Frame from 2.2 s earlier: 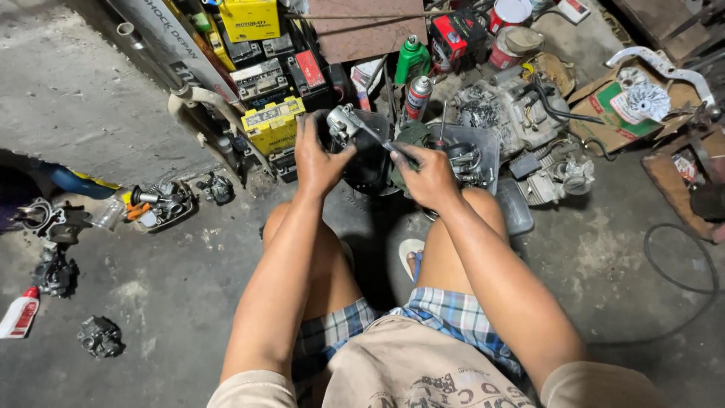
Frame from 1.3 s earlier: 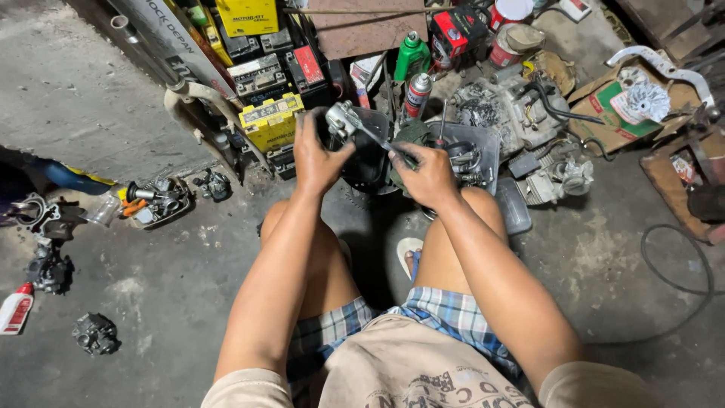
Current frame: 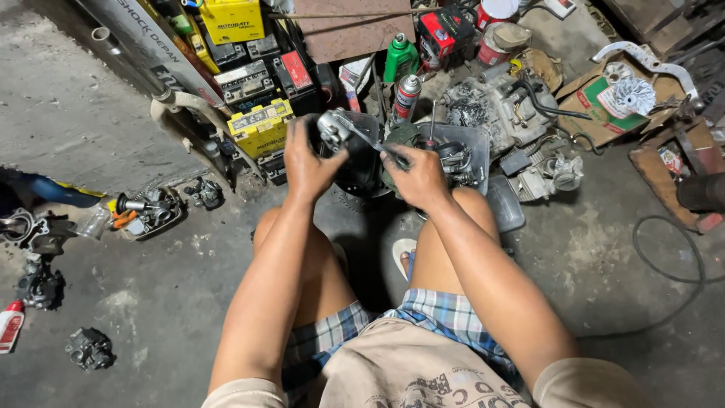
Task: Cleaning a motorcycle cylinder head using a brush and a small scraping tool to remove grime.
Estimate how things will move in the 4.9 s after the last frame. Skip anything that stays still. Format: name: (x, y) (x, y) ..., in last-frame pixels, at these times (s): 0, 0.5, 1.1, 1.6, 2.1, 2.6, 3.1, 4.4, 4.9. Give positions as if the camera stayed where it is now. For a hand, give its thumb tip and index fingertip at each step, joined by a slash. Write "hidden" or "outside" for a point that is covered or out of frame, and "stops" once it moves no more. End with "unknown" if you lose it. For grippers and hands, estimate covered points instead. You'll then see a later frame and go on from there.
small silver metal engine part: (332, 129) (331, 125) (320, 116) (315, 115) (326, 125) (321, 119) (326, 121) stops
left hand: (343, 149)/(315, 117) (341, 138)/(313, 115) (330, 122)/(309, 116) (323, 115)/(311, 117) (342, 130)/(319, 112) (329, 121)/(311, 120) (326, 119)/(315, 120) (312, 121)/(327, 131) (314, 119)/(325, 131)

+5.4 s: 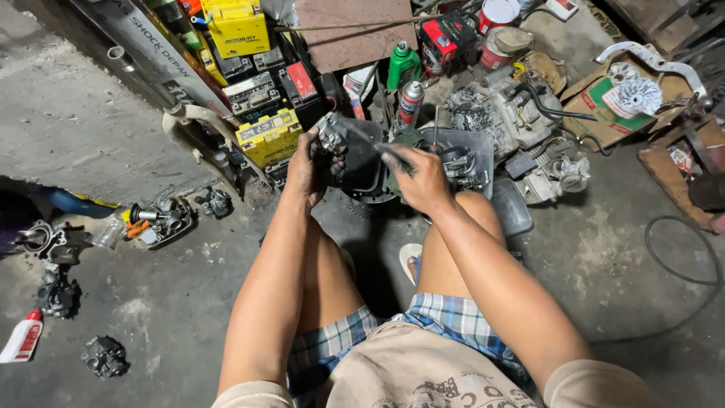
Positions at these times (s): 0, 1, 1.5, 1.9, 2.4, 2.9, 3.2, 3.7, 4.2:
small silver metal engine part: (331, 134) (341, 136) (344, 137) (345, 139) (343, 141) (338, 136) (344, 138) (343, 139) (337, 134)
left hand: (320, 128)/(327, 144) (353, 149)/(336, 122) (345, 147)/(337, 128) (346, 148)/(341, 131) (348, 156)/(334, 131) (350, 150)/(322, 119) (352, 154)/(328, 119) (354, 153)/(327, 120) (349, 148)/(315, 120)
right hand: (387, 156)/(383, 151) (395, 160)/(392, 151) (399, 157)/(398, 152) (398, 159)/(398, 153) (401, 162)/(399, 158) (400, 163)/(399, 159) (399, 161)/(399, 156) (396, 166)/(396, 161) (395, 166)/(395, 160)

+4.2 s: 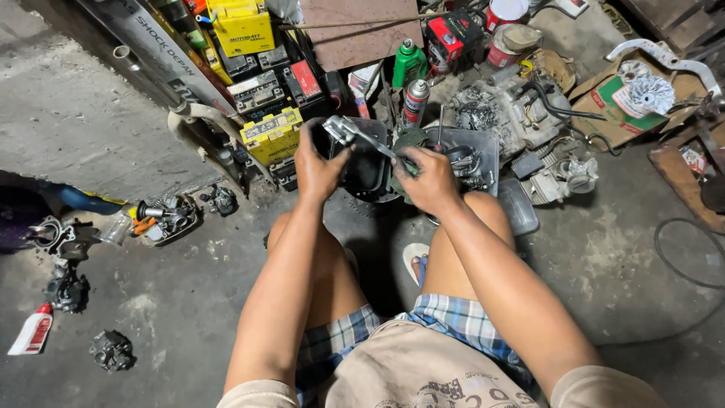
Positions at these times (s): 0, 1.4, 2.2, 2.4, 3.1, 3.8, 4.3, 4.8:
small silver metal engine part: (340, 130) (331, 128) (342, 128) (344, 128) (348, 135) (354, 131) (356, 130) (350, 134)
small brush with green handle: (383, 148) (377, 156) (384, 167) (381, 171) (388, 141) (393, 137) (397, 134) (390, 141)
left hand: (352, 144)/(318, 117) (341, 146)/(311, 121) (355, 140)/(330, 111) (341, 132)/(330, 113) (346, 132)/(341, 118) (349, 135)/(344, 118) (354, 139)/(342, 116) (353, 148)/(340, 113)
right hand: (398, 163)/(398, 157) (395, 169)/(392, 164) (394, 178)/(397, 176) (392, 184)/(396, 181) (401, 148)/(402, 147) stops

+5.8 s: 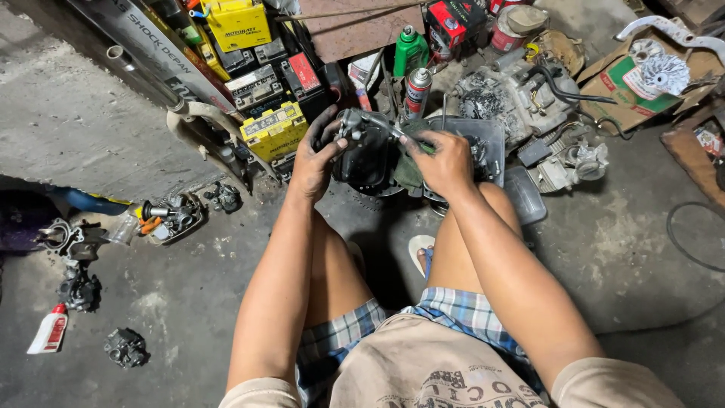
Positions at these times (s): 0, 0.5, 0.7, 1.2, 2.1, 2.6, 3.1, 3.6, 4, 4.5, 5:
small silver metal engine part: (350, 127) (348, 127) (343, 123) (338, 124) (338, 122) (346, 126) (330, 118) (336, 122) (348, 126) (337, 119) (338, 120)
left hand: (346, 142)/(334, 107) (345, 136)/(335, 110) (340, 132)/(332, 113) (337, 129)/(330, 114) (351, 139)/(324, 106) (358, 144)/(329, 108) (342, 136)/(311, 108) (348, 140)/(318, 107) (362, 143)/(332, 107) (347, 136)/(317, 107) (330, 125)/(328, 115)
right hand: (408, 140)/(413, 139) (401, 143)/(406, 142) (404, 141)/(408, 140) (400, 144)/(407, 142) (403, 143)/(406, 143) (398, 147)/(398, 147) (402, 144)/(404, 146) stops

